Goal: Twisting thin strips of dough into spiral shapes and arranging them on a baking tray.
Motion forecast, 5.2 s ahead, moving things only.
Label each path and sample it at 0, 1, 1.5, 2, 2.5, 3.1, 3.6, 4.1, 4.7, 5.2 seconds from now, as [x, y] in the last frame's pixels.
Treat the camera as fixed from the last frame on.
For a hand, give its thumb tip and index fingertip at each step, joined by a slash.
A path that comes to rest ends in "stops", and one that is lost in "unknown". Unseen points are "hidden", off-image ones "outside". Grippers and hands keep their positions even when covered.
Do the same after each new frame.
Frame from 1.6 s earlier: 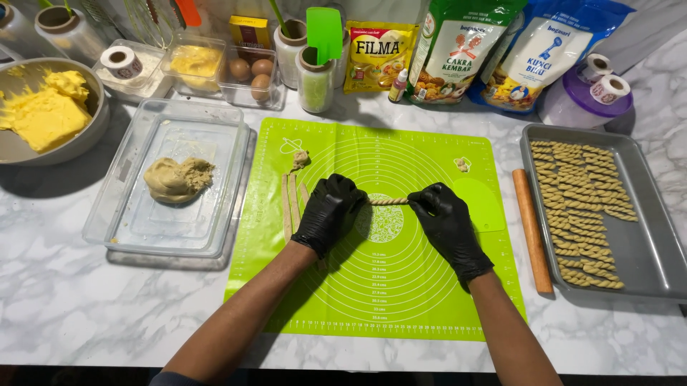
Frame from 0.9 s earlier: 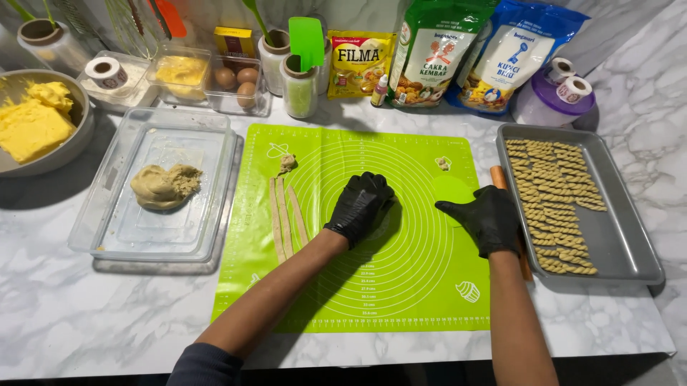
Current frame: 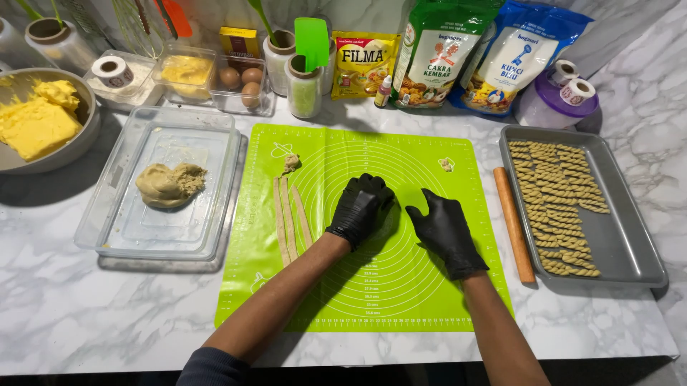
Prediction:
twisted dough stick: hidden [373, 201] [374, 199] [370, 197] [365, 195] [382, 200] [380, 200] [378, 199] [376, 198] [437, 203]
green plastic dough scraper: [414, 206] [371, 296] [366, 278] [378, 201] [386, 178] [421, 210] [449, 236] stops
left hand: [393, 203]/[386, 196] [348, 202]/[350, 199] [355, 198]/[349, 195] [358, 199]/[354, 194] [343, 203]/[346, 186] [375, 206]/[374, 196] [408, 196]/[412, 162] [360, 197]/[362, 192] [361, 197]/[356, 195] [419, 202]/[415, 199]
right hand: [407, 208]/[419, 189] [386, 260]/[369, 239] [379, 292]/[371, 253] [373, 193]/[393, 182] [379, 168]/[400, 162] [404, 214]/[399, 207] [426, 182]/[429, 175] [425, 185]/[425, 179] [395, 201]/[395, 197] [459, 207]/[462, 206]

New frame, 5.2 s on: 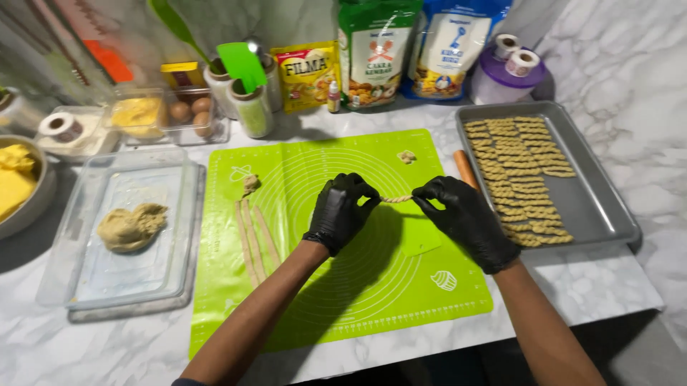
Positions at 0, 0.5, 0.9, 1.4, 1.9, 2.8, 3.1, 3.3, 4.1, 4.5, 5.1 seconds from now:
twisted dough stick: [396, 199] [562, 186] stops
thin dough strip: [266, 236] [266, 236] [266, 236] [266, 236] [266, 236] [266, 236] [266, 236] [266, 236] [271, 252] [279, 258] [349, 208]
small lump of dough: [251, 183] [251, 183] [251, 183] [251, 183] [251, 183] [268, 168] [291, 160] [287, 163] [272, 171] stops
left hand: [378, 202]/[374, 199] [545, 184]/[537, 184] [544, 180]/[538, 176] [543, 183]/[533, 173] [419, 201]/[418, 200] [276, 173]/[271, 162] [293, 165]/[289, 154] [255, 178]/[254, 166] [263, 215]/[264, 208] [304, 222]/[308, 214] [319, 194]/[320, 187]
right hand: [417, 200]/[419, 199] [582, 191]/[586, 187] [580, 182]/[591, 180] [579, 189]/[588, 183] [473, 191]/[472, 186] [341, 184]/[338, 173] [293, 171]/[290, 156] [277, 164]/[273, 154] [376, 233]/[372, 203] [373, 244]/[371, 209] [377, 218]/[378, 205]

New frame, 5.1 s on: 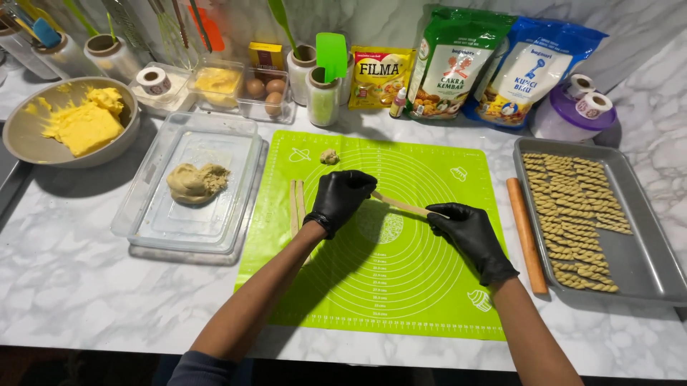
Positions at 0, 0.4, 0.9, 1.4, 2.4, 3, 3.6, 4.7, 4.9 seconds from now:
thin dough strip: [400, 206] [398, 205] [401, 217] [365, 207] [371, 205] [380, 210] [388, 211] [407, 218] [411, 219]
left hand: [373, 187]/[375, 180] [364, 196]/[364, 192] [363, 201]/[364, 197] [360, 204]/[363, 205] [361, 209]/[365, 206] [374, 223]/[375, 212] [384, 229]/[385, 216] [399, 235]/[406, 216] [398, 235]/[406, 217]
right hand: [424, 220]/[427, 209] [428, 215]/[427, 204] [434, 220]/[435, 210] [366, 209]/[367, 205] [377, 213]/[374, 207] [385, 217]/[382, 211] [395, 221]/[388, 216] [408, 225]/[403, 219] [415, 224]/[411, 210]

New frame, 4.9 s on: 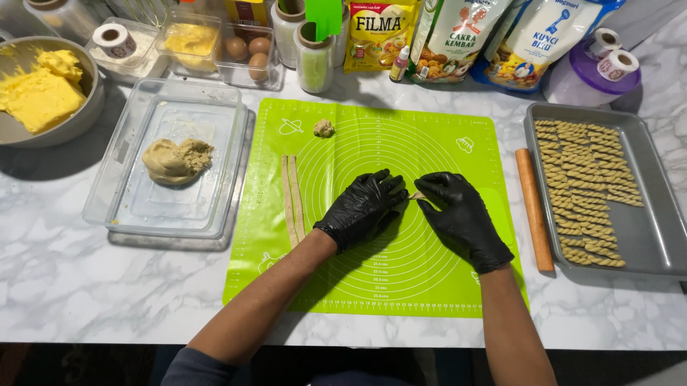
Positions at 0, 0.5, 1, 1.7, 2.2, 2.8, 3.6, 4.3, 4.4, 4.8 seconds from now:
thin dough strip: [414, 196] [416, 195] [420, 197] [370, 188] [371, 188] [414, 202] [399, 248] [411, 200] [408, 211] [400, 226]
left hand: [399, 213]/[408, 193] [405, 217]/[414, 193] [414, 223]/[423, 195] [427, 227]/[438, 195] [436, 240]/[441, 190] [403, 223]/[415, 183] [353, 236]/[360, 233] [397, 238]/[407, 194] [392, 256]/[400, 208] [383, 278]/[395, 227]
right hand: [419, 202]/[415, 188] [424, 204]/[418, 196] [430, 203]/[424, 195] [446, 202]/[441, 196] [435, 219]/[439, 194] [400, 207]/[419, 173] [436, 257]/[437, 246] [403, 222]/[415, 187] [403, 241]/[417, 201] [387, 264]/[407, 217]

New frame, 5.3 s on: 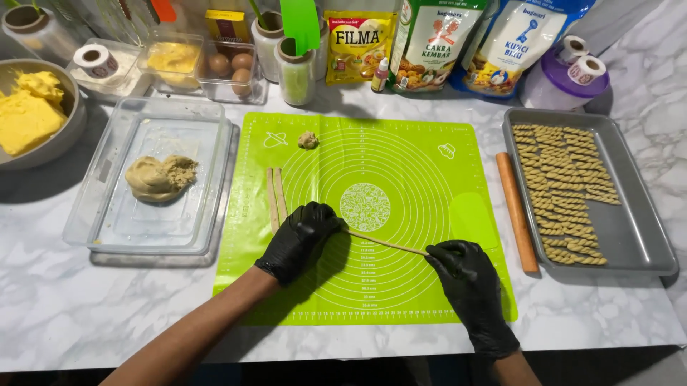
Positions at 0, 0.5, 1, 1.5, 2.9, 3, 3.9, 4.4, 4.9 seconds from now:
thin dough strip: [386, 243] [399, 180] [395, 198] [383, 210] [362, 240] [363, 239] [409, 211] [413, 210] [386, 226]
left hand: [337, 224]/[338, 230] [360, 192]/[368, 162] [339, 201]/[358, 177] [343, 197]/[356, 174] [341, 192]/[338, 200] [341, 193]/[343, 197] [403, 220]/[433, 186] [416, 209]/[428, 190] [374, 216]/[375, 203]
right hand: [428, 257]/[429, 247] [419, 200]/[435, 174] [402, 230]/[435, 189] [387, 252]/[420, 209] [367, 299]/[370, 282] [373, 300]/[372, 281] [415, 216]/[416, 207] [402, 224]/[417, 202] [396, 240]/[392, 227]

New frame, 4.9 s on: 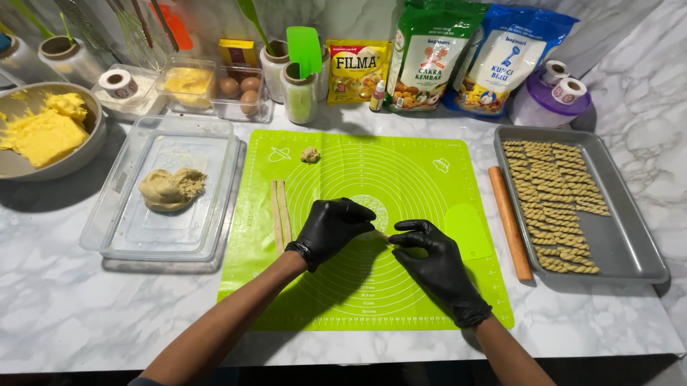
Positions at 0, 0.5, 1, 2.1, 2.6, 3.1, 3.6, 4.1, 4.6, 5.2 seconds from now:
green plastic dough scraper: [468, 231] [468, 231] [468, 231] [468, 231] [468, 231] [468, 231] [468, 231] [468, 231] [417, 214] [372, 200]
thin dough strip: [383, 236] [382, 232] [382, 226] [374, 185] [382, 203] [382, 208] [383, 208] [380, 208] [381, 210] hidden
left hand: [372, 226]/[373, 214] [369, 224]/[369, 213] [365, 228]/[366, 222] [360, 189]/[360, 185] [364, 201]/[362, 198] [361, 214]/[362, 213] [352, 221]/[367, 204] [356, 213]/[354, 211] [358, 223]/[359, 204] [365, 218]/[361, 213]
right hand: [392, 249]/[389, 236] [394, 237]/[394, 231] [398, 232]/[395, 218] [379, 151]/[393, 151] [389, 205]/[392, 195] [397, 190]/[399, 188] [409, 195]/[414, 184] [444, 243]/[492, 234] [397, 234]/[427, 223] [365, 216]/[381, 194]

